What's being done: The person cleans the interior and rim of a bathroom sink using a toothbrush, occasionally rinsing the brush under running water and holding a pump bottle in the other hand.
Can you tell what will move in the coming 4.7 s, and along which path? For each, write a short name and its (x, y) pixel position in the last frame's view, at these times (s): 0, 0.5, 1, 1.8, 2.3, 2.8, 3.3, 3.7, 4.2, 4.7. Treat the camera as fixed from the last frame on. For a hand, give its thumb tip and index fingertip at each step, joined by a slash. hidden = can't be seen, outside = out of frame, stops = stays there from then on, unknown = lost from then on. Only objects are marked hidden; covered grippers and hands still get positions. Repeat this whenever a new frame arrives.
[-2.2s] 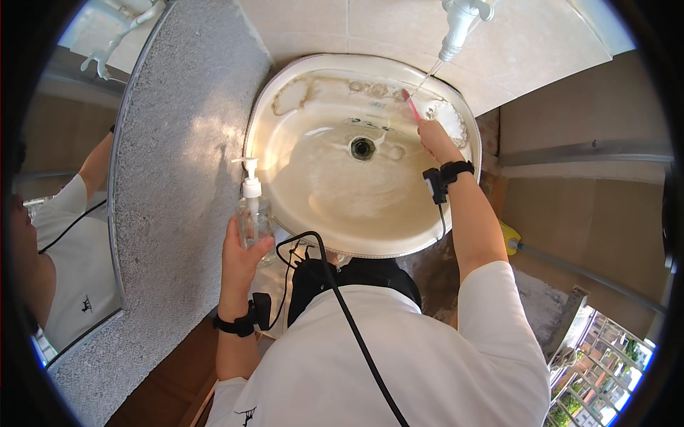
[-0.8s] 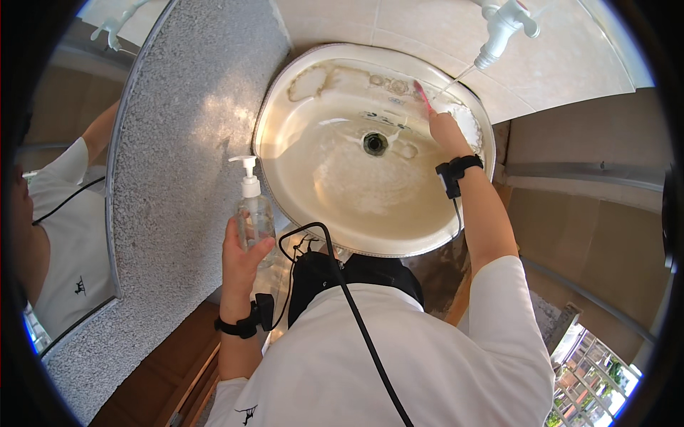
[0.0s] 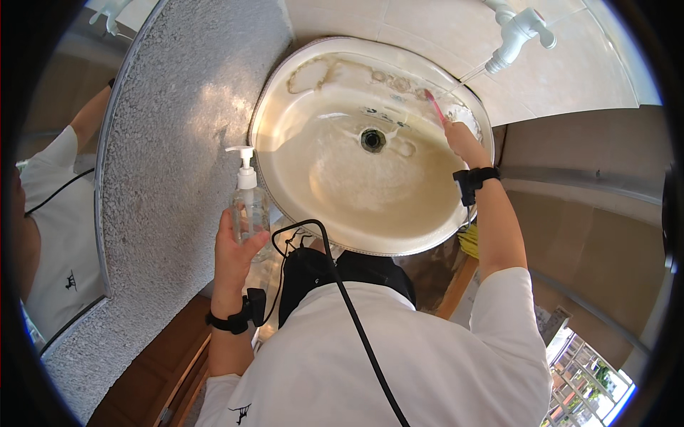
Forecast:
pink toothbrush: (437, 108) (440, 102) (415, 103) (381, 88) (392, 90) (418, 99) (434, 98) (417, 104) (420, 92) (394, 83)
clear pump bottle: (249, 205) (252, 203) (250, 203) (250, 205) (254, 202) (260, 197) (261, 197) (259, 197) (266, 196) (266, 199)
left hand: (265, 230)/(249, 203) (269, 229)/(252, 201) (265, 228)/(249, 202) (266, 229)/(247, 202) (270, 229)/(251, 197) (276, 226)/(255, 194) (278, 226)/(256, 195) (278, 225)/(256, 193) (282, 223)/(262, 191) (281, 228)/(261, 196)
right hand: (444, 117)/(447, 133) (447, 110)/(454, 122) (432, 112)/(438, 124) (393, 95)/(399, 107) (399, 97)/(408, 108) (422, 105)/(429, 120) (437, 106)/(440, 122) (426, 112)/(432, 127) (421, 100)/(425, 113) (400, 91)/(407, 100)

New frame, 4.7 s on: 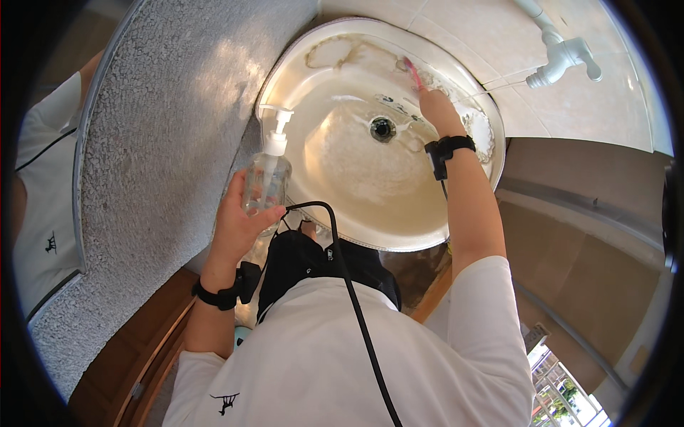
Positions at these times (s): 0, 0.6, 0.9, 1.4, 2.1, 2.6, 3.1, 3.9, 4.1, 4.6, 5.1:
pink toothbrush: (416, 77) (447, 94) (455, 105) (455, 110) (446, 94) (430, 118) (423, 106) (436, 111) (459, 107) (369, 58) (388, 70)
clear pump bottle: (268, 174) (270, 172) (273, 169) (276, 168) (279, 170) (270, 172) (270, 168) (265, 168) (265, 168) (254, 173) (252, 173)
left hand: (281, 207)/(263, 169) (285, 205)/(267, 165) (287, 202)/(270, 163) (289, 201)/(272, 161) (290, 202)/(274, 161) (282, 203)/(264, 165) (282, 200)/(264, 163) (279, 200)/(261, 160) (279, 199)/(261, 160) (268, 204)/(251, 166) (266, 205)/(247, 168)
right hand: (420, 85)/(424, 96) (450, 101)/(447, 124) (456, 111)/(455, 131) (456, 117)/(458, 137) (441, 105)/(445, 119) (442, 123)/(449, 137) (438, 112)/(453, 120) (449, 115)/(465, 124) (465, 113)/(473, 128) (374, 66)/(379, 75) (391, 83)/(395, 91)

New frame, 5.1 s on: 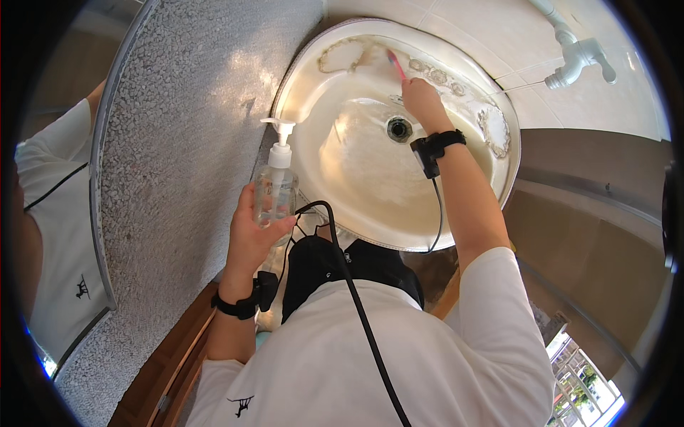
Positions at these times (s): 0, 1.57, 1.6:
pink toothbrush: (400, 69) (436, 96) (446, 95)
clear pump bottle: (276, 186) (294, 183) (294, 184)
left hand: (293, 217)/(270, 181) (311, 215)/(290, 178) (311, 215)/(290, 178)
right hand: (405, 83)/(408, 90) (448, 106)/(452, 116) (452, 106)/(455, 115)

